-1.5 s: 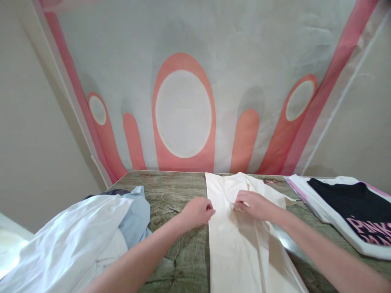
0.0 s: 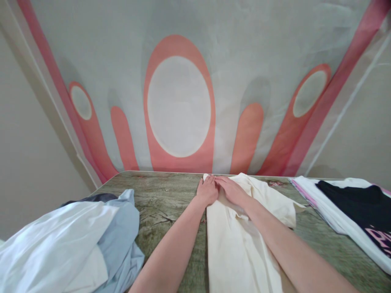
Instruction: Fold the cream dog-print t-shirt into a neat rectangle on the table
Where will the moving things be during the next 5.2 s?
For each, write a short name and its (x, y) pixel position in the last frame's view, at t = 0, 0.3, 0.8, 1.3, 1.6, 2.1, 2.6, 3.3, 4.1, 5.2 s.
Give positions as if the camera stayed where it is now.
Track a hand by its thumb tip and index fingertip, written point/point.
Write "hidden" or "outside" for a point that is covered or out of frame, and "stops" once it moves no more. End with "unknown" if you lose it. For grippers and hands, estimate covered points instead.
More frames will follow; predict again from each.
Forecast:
cream t-shirt: (241, 232) (242, 233) (242, 233) (247, 232) (247, 234) (247, 236) (247, 236) (249, 239) (249, 240) (250, 243)
left hand: (217, 186)/(217, 178) (216, 184)/(213, 176) (221, 187)/(221, 180) (227, 190)/(223, 180) (238, 196)/(237, 187) (241, 198)/(237, 184) (238, 197)/(238, 188) stops
right hand: (224, 186)/(214, 181) (223, 188)/(219, 181) (230, 185)/(224, 185) (248, 178)/(243, 177) (248, 187)/(244, 184) (246, 183)/(244, 177) (252, 184)/(246, 180) (250, 213)/(246, 214) (251, 213)/(244, 215) (250, 210)/(243, 211)

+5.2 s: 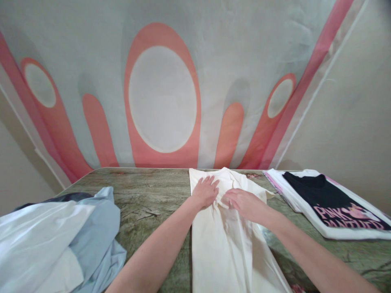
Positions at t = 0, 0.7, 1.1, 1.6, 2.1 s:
left hand: (219, 190)/(220, 182) (212, 184)/(209, 176) (201, 180)/(196, 172) (203, 179)/(199, 170) (234, 202)/(231, 189)
right hand: (230, 200)/(224, 201) (227, 195)/(225, 185) (223, 200)/(221, 189) (235, 185)/(233, 180) (258, 193)/(264, 192)

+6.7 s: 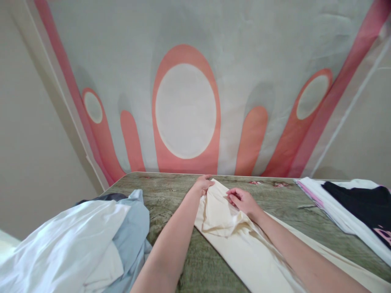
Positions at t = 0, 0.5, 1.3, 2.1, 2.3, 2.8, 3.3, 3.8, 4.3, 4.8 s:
left hand: (216, 183)/(212, 176) (221, 185)/(217, 176) (219, 185)/(214, 175) (214, 183)/(215, 186) (214, 183)/(214, 186) (213, 188)/(212, 188) (209, 190)/(208, 191) (208, 192)/(209, 193) (215, 181)/(213, 176) (214, 182)/(216, 180)
right hand: (230, 196)/(227, 195) (229, 196)/(227, 195) (230, 196)/(227, 195) (229, 196)/(227, 195) (229, 196)/(227, 195) (229, 196)/(227, 195) (233, 196)/(228, 192) (230, 201)/(222, 195) stops

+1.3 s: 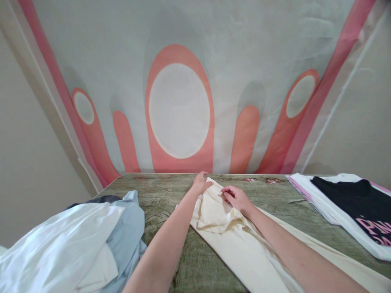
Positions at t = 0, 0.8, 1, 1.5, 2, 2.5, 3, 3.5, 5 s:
left hand: (214, 184)/(209, 174) (208, 182)/(210, 185) (208, 182)/(209, 185) (207, 187)/(207, 187) (204, 189)/(203, 190) (202, 191)/(204, 192) (210, 180)/(207, 175) (209, 181)/(211, 179) (206, 182)/(210, 177)

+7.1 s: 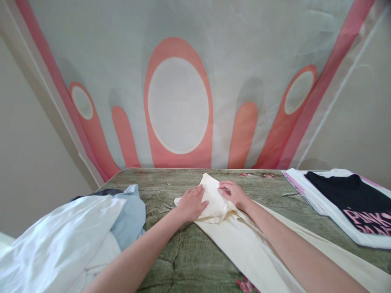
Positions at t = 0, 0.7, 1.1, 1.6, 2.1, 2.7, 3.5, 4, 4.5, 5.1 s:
cream t-shirt: (251, 237) (251, 236) (249, 235) (250, 232) (247, 224) (245, 225) (246, 226) (247, 229) stops
left hand: (208, 202)/(206, 190) (205, 207)/(204, 193) (192, 200)/(187, 192) (192, 180)/(191, 178) (214, 169)/(214, 162) (215, 185)/(219, 177) (217, 177)/(222, 173) (231, 198)/(229, 193) (230, 201)/(238, 198) (232, 198)/(231, 198)
right hand: (223, 192)/(218, 191) (223, 192)/(218, 191) (246, 195)/(243, 190) (266, 216)/(260, 206) (271, 221)/(266, 208) (239, 198)/(235, 192) (244, 198)/(235, 195) (245, 197)/(240, 190) (247, 197)/(238, 196) (242, 195)/(238, 193)

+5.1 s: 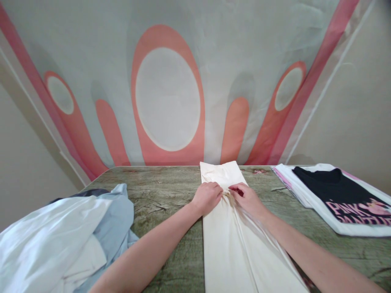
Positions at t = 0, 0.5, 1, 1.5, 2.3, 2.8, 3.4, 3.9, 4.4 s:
cream t-shirt: (238, 227) (238, 227) (238, 227) (238, 228) (237, 226) (236, 221) (236, 222) (236, 224) (235, 217)
left hand: (223, 195)/(222, 195) (223, 197)/(222, 195) (231, 199)/(230, 198) (229, 195)/(227, 195) (209, 181)/(213, 178) (216, 170)/(212, 172) (217, 167)/(217, 166) (222, 185)/(219, 175) (220, 184)/(218, 175)
right hand: (233, 192)/(229, 190) (236, 197)/(228, 192) (234, 195)/(230, 190) (234, 196)/(230, 191) (233, 197)/(229, 199) (227, 191)/(231, 196) (228, 195)/(223, 192) (229, 195)/(222, 193) (230, 171)/(226, 170)

